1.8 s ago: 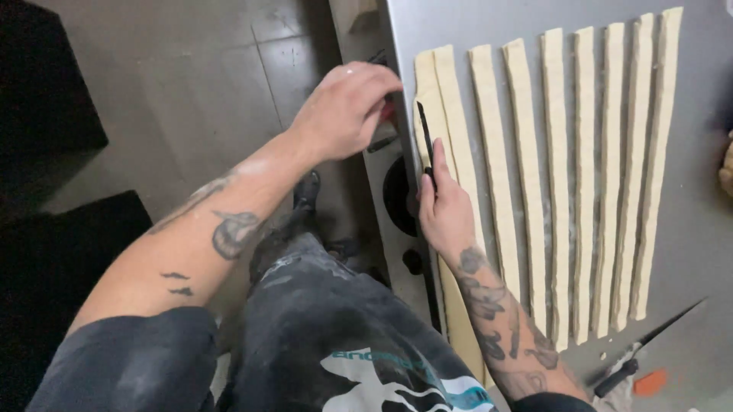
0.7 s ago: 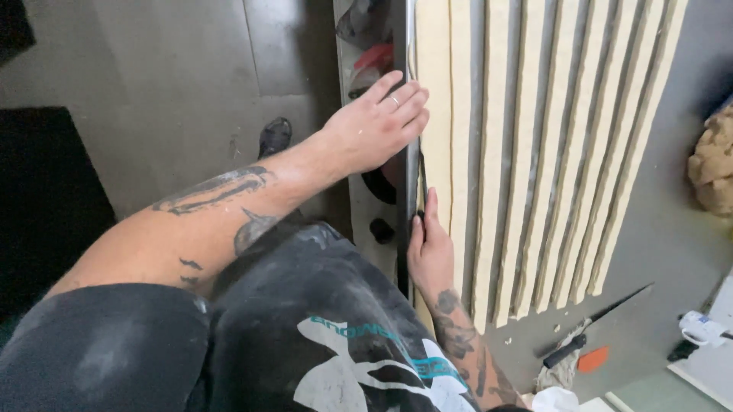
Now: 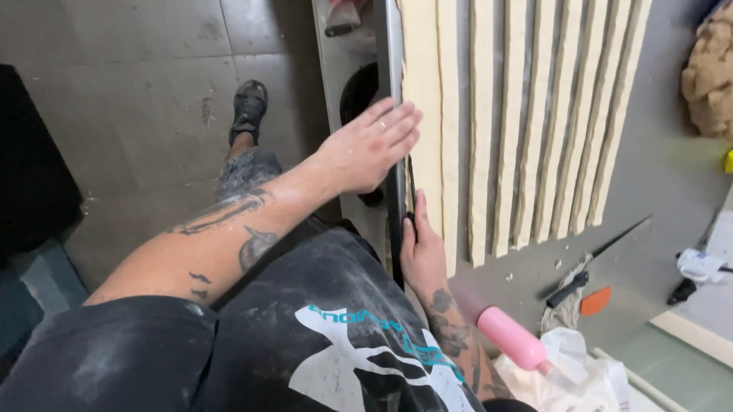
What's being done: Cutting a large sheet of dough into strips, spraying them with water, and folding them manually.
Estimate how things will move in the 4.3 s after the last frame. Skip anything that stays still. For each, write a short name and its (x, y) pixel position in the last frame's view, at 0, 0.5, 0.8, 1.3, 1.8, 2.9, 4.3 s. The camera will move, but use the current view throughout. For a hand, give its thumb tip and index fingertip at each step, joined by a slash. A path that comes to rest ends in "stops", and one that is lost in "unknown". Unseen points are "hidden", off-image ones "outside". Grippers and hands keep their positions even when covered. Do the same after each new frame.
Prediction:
utility knife: (410, 204) (409, 277) (408, 290) (455, 328) (484, 283) stops
pink spray bottle: (518, 342) (518, 342) (518, 342) (518, 342) (518, 342) (518, 342) (534, 346)
thin dough trimming: (403, 74) (403, 74) (403, 74) (403, 142) (399, 68) (472, 326) (555, 257)
left hand: (388, 153)/(419, 128) (394, 225)/(427, 207) (403, 264)/(435, 246) (421, 288)/(419, 287) (518, 245)/(533, 242) (464, 121)/(475, 127) (457, 233)/(459, 222)
right hand: (406, 224)/(417, 192) (408, 296)/(418, 268) (407, 307)/(418, 279) (443, 340)/(457, 323) (453, 231)/(471, 212) (574, 335)/(569, 305) (571, 361)/(539, 351)

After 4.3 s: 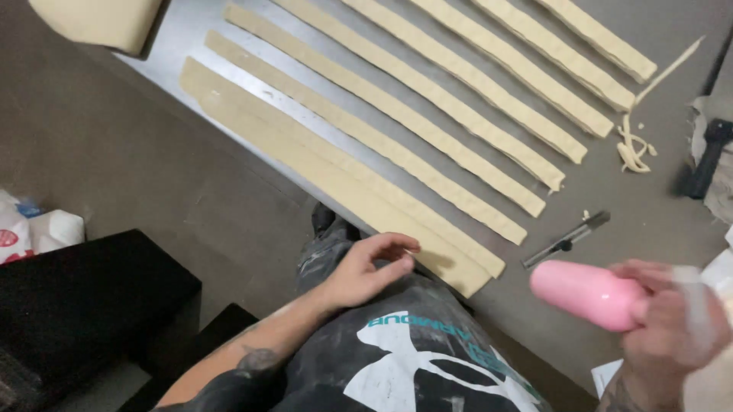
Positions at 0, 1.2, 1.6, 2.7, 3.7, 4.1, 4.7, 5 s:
utility knife: (566, 240) (566, 240) (566, 240) (566, 240) (574, 272) (530, 289) (553, 275) (553, 275)
pink spray bottle: (613, 299) (414, 334) (438, 358) (623, 307) stops
wide dough strip: (338, 192) (338, 192) (338, 192) (338, 192) (338, 192) (325, 175) (332, 186) (323, 192)
left hand: (411, 266)/(418, 250) (383, 346)/(407, 336) (425, 386)/(431, 380) (279, 319)/(275, 314) (176, 90)/(165, 71) (178, 70)/(165, 72) (183, 101)/(197, 88) (166, 95)/(182, 92)
right hand: (661, 297)/(629, 299) (401, 266)/(408, 286) (451, 308)/(457, 321) (621, 316)/(642, 326) (576, 273)/(579, 272) (530, 290)/(541, 289) (278, 147)/(290, 122) (242, 145)/(245, 124)

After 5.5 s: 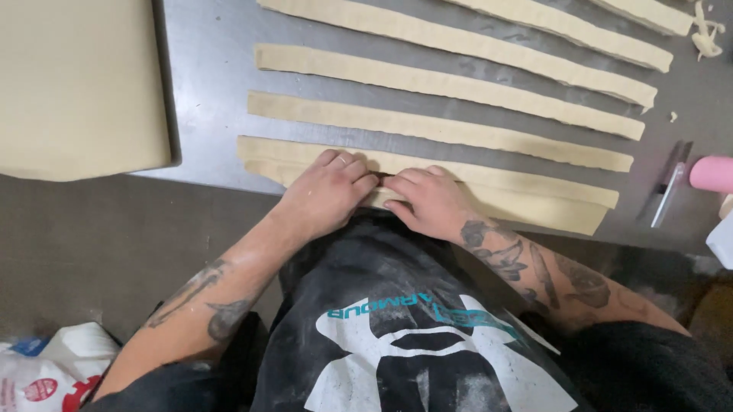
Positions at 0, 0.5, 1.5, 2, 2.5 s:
left hand: (365, 198)/(370, 180) (364, 211)/(367, 201) (419, 236)/(423, 206) (450, 242)/(450, 210) (479, 248)/(474, 216)
right hand: (388, 202)/(383, 183) (402, 213)/(391, 202) (443, 210)/(437, 195) (465, 214)/(462, 196) (497, 214)/(484, 210)

